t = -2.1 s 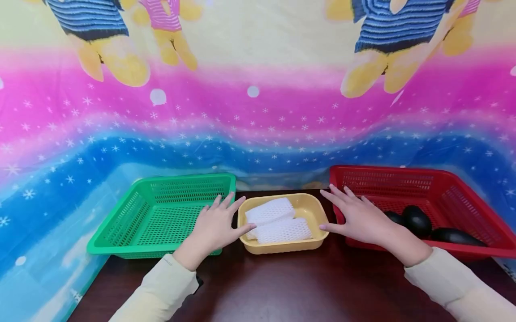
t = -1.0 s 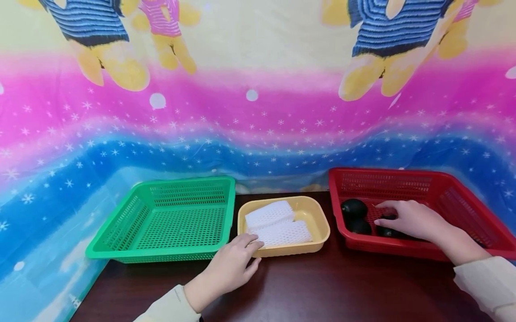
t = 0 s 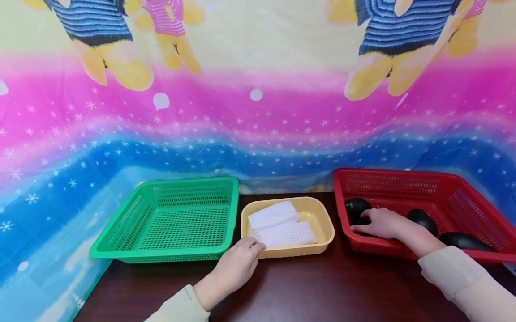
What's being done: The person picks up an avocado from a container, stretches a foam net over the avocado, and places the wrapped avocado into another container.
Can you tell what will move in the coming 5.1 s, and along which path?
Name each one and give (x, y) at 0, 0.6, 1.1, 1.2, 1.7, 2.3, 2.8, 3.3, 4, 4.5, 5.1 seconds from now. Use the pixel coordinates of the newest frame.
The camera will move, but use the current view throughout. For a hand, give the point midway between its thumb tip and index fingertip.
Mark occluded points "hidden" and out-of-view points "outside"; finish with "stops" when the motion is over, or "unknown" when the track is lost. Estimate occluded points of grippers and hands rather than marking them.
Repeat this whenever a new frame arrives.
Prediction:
dark avocado: (362, 224) (358, 222) (360, 224) (361, 224) (367, 221) (369, 216) (363, 214) (346, 225) (329, 258) (321, 273) (318, 285)
right hand: (361, 224) (355, 225) (357, 228) (359, 228) (365, 224) (366, 218) (356, 213) (340, 223) (321, 259) (313, 275) (311, 287)

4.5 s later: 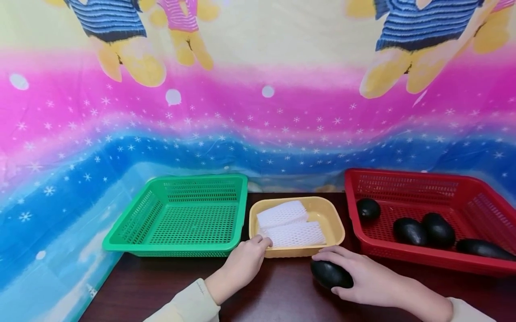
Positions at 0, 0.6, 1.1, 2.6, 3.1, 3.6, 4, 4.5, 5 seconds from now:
dark avocado: (331, 275) (328, 287) (326, 289) (327, 283) stops
left hand: (270, 250) (272, 253) (275, 254) (283, 233) (281, 231) (275, 226) (273, 225) (271, 234) (269, 239)
right hand: (323, 276) (321, 288) (319, 291) (320, 286) (322, 281) (325, 265) (329, 251) (329, 238) (319, 243)

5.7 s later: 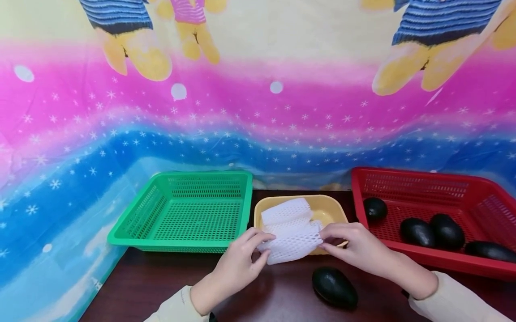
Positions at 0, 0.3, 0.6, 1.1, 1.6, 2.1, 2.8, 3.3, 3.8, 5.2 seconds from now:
white foam net sleeve: (291, 243) (290, 247) (289, 266) (288, 267) (286, 261) (288, 263) (292, 271) (292, 271) (290, 272) (284, 278)
left hand: (276, 247) (279, 254) (286, 257) (290, 259) (287, 254) (279, 250) (274, 252) (275, 252) (288, 262) (283, 274)
right hand: (320, 248) (322, 250) (315, 261) (308, 267) (300, 271) (306, 271) (316, 275) (319, 278) (312, 278) (306, 285)

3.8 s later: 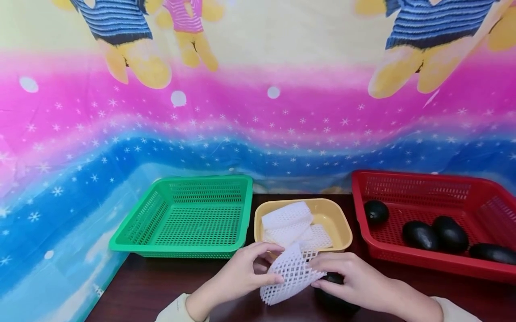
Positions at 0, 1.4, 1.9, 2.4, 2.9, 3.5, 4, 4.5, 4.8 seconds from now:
white foam net sleeve: (289, 276) (284, 282) (282, 285) (281, 277) (279, 279) (281, 268) (268, 256) (269, 262) (263, 264)
left hand: (288, 266) (283, 278) (287, 275) (272, 261) (276, 264) (287, 273) (273, 261) (271, 269) (266, 270)
right hand: (312, 282) (306, 289) (303, 295) (312, 288) (308, 287) (300, 278) (303, 260) (320, 260) (332, 269)

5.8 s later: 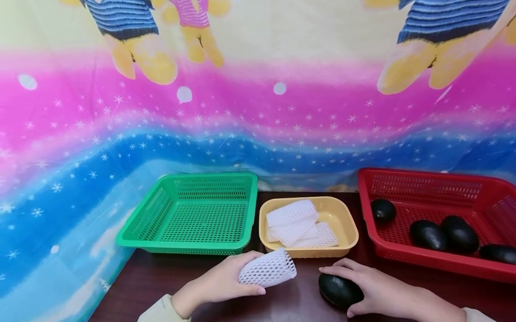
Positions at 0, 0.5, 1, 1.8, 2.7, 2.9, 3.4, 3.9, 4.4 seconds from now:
dark avocado: (340, 291) (339, 284) (340, 277) (326, 276) (325, 272) (327, 273) (321, 274) (316, 274) (314, 274)
white foam net sleeve: (268, 269) (268, 268) (268, 266) (269, 269) (277, 272) (279, 273) (281, 272) (283, 272) (286, 272)
left hand: (270, 276) (270, 274) (270, 272) (272, 274) (281, 276) (282, 276) (284, 275) (289, 273) (292, 275)
right hand: (334, 294) (336, 292) (336, 281) (324, 269) (314, 274) (314, 275) (314, 277) (312, 278) (309, 277)

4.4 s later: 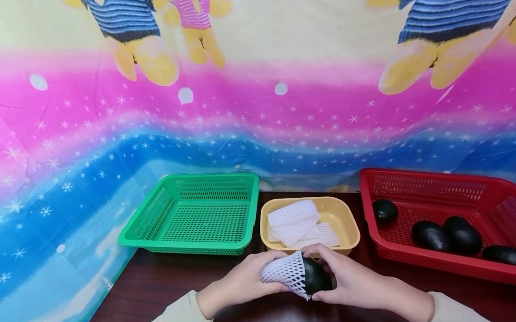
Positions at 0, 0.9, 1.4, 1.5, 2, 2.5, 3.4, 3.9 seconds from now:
dark avocado: (310, 276) (303, 267) (300, 269) (300, 270) (297, 269) (296, 259) (294, 267) (292, 271)
white foam net sleeve: (286, 273) (290, 267) (295, 269) (296, 270) (296, 269) (293, 259) (296, 267) (295, 271)
left hand: (293, 275) (298, 269) (306, 272) (306, 272) (298, 270) (293, 257) (298, 266) (296, 271)
right hand: (310, 277) (316, 268) (315, 273) (315, 272) (320, 268) (324, 264) (319, 271) (313, 273)

